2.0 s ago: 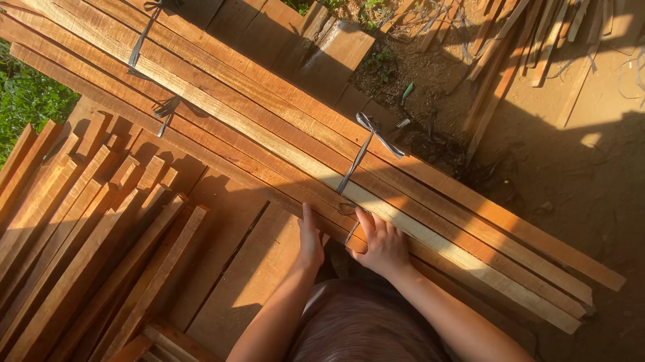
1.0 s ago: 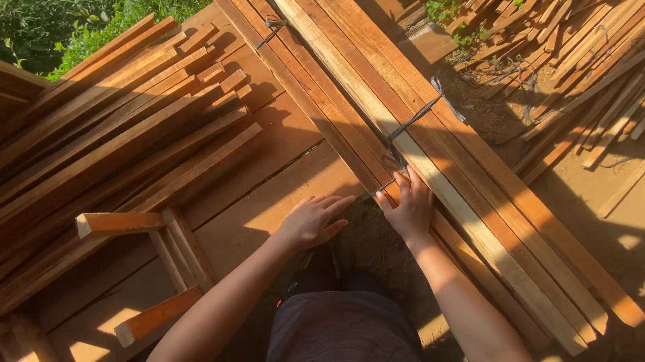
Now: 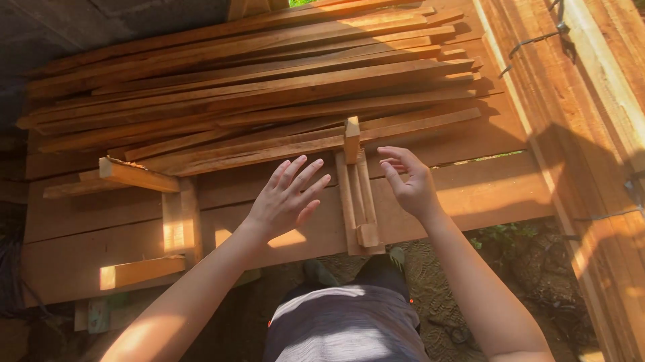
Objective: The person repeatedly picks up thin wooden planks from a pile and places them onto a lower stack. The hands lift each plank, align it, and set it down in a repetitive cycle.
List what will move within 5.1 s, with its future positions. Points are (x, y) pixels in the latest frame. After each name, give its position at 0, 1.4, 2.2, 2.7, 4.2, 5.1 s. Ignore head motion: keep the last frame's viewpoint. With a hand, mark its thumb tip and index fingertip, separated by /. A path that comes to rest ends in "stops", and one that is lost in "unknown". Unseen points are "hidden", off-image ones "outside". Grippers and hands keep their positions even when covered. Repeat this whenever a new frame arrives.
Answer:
thin wooden plank: (292, 144) (292, 144) (292, 144) (288, 159) (246, 129) (273, 202)
left hand: (319, 199)/(330, 176) (210, 169)/(208, 164) (232, 180)/(227, 166) (242, 183)/(230, 155) (202, 127)/(189, 117) (247, 207)/(242, 199)
right hand: (386, 166)/(378, 152) (277, 163)/(276, 155) (291, 156)/(292, 149) (287, 162)/(296, 137) (234, 125)/(257, 108) (274, 203)/(282, 190)

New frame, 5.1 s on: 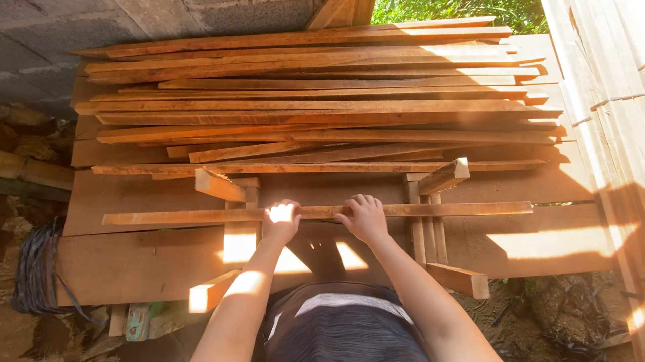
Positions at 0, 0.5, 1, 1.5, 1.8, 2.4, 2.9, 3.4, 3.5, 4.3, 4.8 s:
thin wooden plank: (321, 212) (326, 232) (328, 263) (330, 263) (330, 264) (331, 260) (327, 263) stops
left hand: (301, 217)/(297, 208) (297, 242)/(288, 228) (296, 271)/(289, 258) (299, 272)/(290, 259) (299, 273)/(289, 259) (298, 269)/(290, 255) (292, 275)/(287, 259) (299, 273)/(285, 261) stops
right hand: (337, 218)/(346, 205) (363, 232)/(369, 224) (363, 266)/(370, 257) (359, 269)/(370, 259) (359, 269)/(371, 259) (353, 267)/(362, 253) (352, 271)/(358, 258) stops

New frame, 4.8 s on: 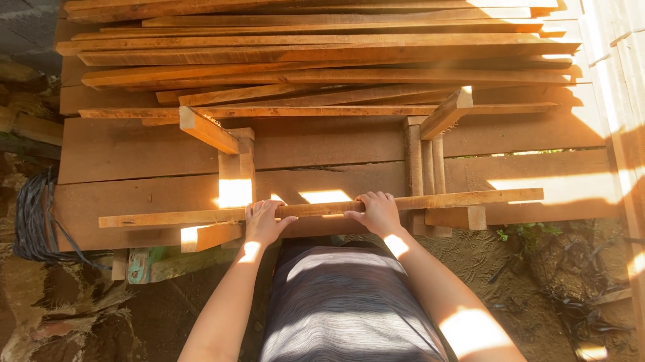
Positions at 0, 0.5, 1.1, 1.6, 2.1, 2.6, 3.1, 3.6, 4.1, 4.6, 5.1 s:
thin wooden plank with tapered end: (328, 53) (328, 53) (328, 53) (328, 53) (326, 56) (324, 72) (330, 91) (347, 156) (342, 180) (346, 202) (347, 202)
left hand: (295, 218)/(284, 206) (300, 215)/(291, 201) (295, 215)/(287, 206) (293, 175)/(287, 174) (289, 75)/(279, 50) (277, 72)/(279, 64) (289, 102)/(278, 95) (296, 169)/(293, 154) (307, 196)/(295, 177) (307, 218)/(298, 197) (305, 219)/(294, 194)
right hand: (346, 215)/(358, 202) (348, 214)/(355, 196) (344, 208)/(356, 201) (349, 166)/(360, 156) (358, 77)/(371, 48) (372, 82)/(375, 66) (379, 81)/(399, 96) (365, 163)/(375, 150) (364, 183)/(375, 172) (363, 207)/(376, 197) (359, 208)/(369, 193)

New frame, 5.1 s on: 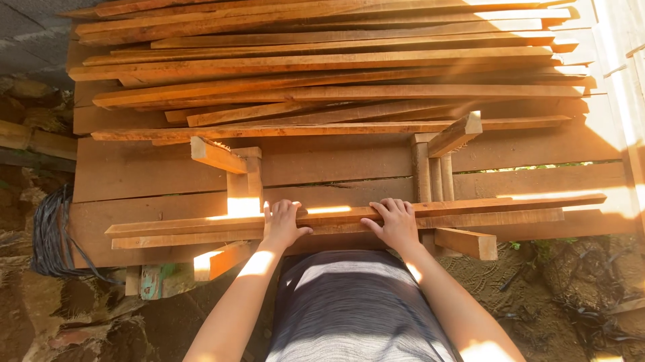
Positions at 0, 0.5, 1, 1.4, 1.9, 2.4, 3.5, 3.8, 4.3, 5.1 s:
thin wooden plank: (338, 228) (338, 228) (338, 228) (338, 228) (333, 231) (332, 224) (337, 193) (336, 198) (339, 216) (340, 216)
thin wooden plank with tapered end: (351, 214) (349, 214) (349, 215) (345, 212) (345, 219) (345, 220) (348, 227) stops
left hand: (309, 232)/(297, 206) (309, 232)/(299, 213) (309, 234)/(298, 214) (307, 232)/(301, 204) (299, 244)/(301, 210) (294, 235)/(303, 211) (311, 229)/(306, 217) (319, 222)/(303, 195) (313, 233)/(305, 213) (312, 231)/(307, 212)
right hand: (363, 221)/(372, 206) (361, 219)/(373, 207) (355, 227)/(372, 214) (352, 220)/(365, 206) (357, 250)/(355, 209) (368, 231)/(357, 210) (361, 224)/(363, 217) (356, 200)/(368, 187) (357, 219)/(371, 213) (353, 219)/(366, 213)

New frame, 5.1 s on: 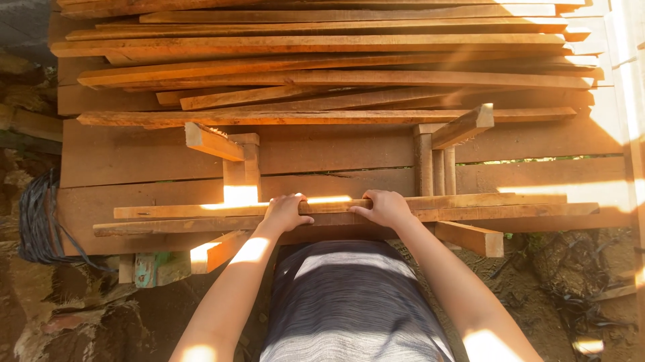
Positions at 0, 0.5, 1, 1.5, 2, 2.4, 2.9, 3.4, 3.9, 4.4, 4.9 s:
left hand: (311, 221)/(305, 202) (309, 225)/(299, 211) (310, 225)/(303, 207) (311, 224)/(303, 206) (311, 224)/(304, 206) (310, 225)/(302, 207) (312, 225)/(303, 204) (313, 228)/(301, 203) (315, 196)/(302, 188) (303, 130)/(287, 112) (293, 80)/(285, 51)
right hand: (353, 211)/(366, 205) (348, 216)/(370, 210) (356, 217)/(375, 209) (355, 216)/(376, 210) (355, 215)/(376, 210) (357, 216)/(373, 206) (360, 211)/(366, 197) (352, 216)/(371, 208) (351, 182)/(358, 179) (356, 123)/(367, 103) (355, 71)/(367, 47)

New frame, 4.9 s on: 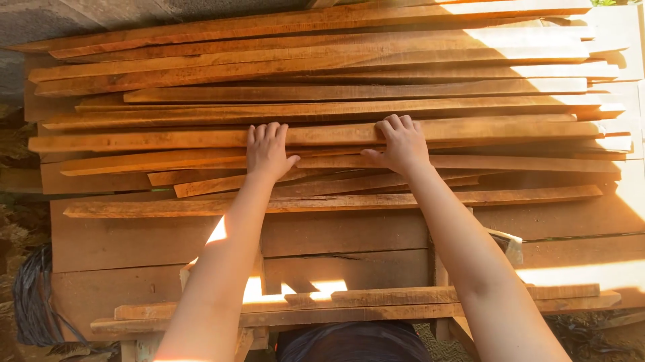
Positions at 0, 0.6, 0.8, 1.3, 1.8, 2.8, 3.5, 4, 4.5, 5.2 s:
long thin wooden plank: (316, 135) (320, 162) (325, 176) (349, 273) (334, 271) (343, 278) (342, 284) (341, 283) (335, 285) (335, 285)
thin wooden plank with dark patch: hidden (328, 161) (328, 161) (328, 161) (328, 161) (328, 161) (328, 161) (328, 161) (328, 161) (329, 183)
left hand: (295, 159)/(284, 127) (283, 178)/(285, 159) (280, 186)/(282, 168) (283, 294)/(284, 265) (322, 278)/(317, 260) (325, 302)/(321, 266) (331, 315)/(323, 275) (329, 312)/(322, 272) (329, 262)/(323, 248) (290, 202)/(287, 186)
right hand: (365, 155)/(379, 127) (373, 162)/(375, 151) (379, 185)/(375, 166) (425, 289)/(433, 259) (391, 281)/(395, 262) (358, 292)/(370, 276) (353, 294)/(362, 278) (349, 300)/(367, 283) (359, 261)/(364, 242) (382, 203)/(387, 184)

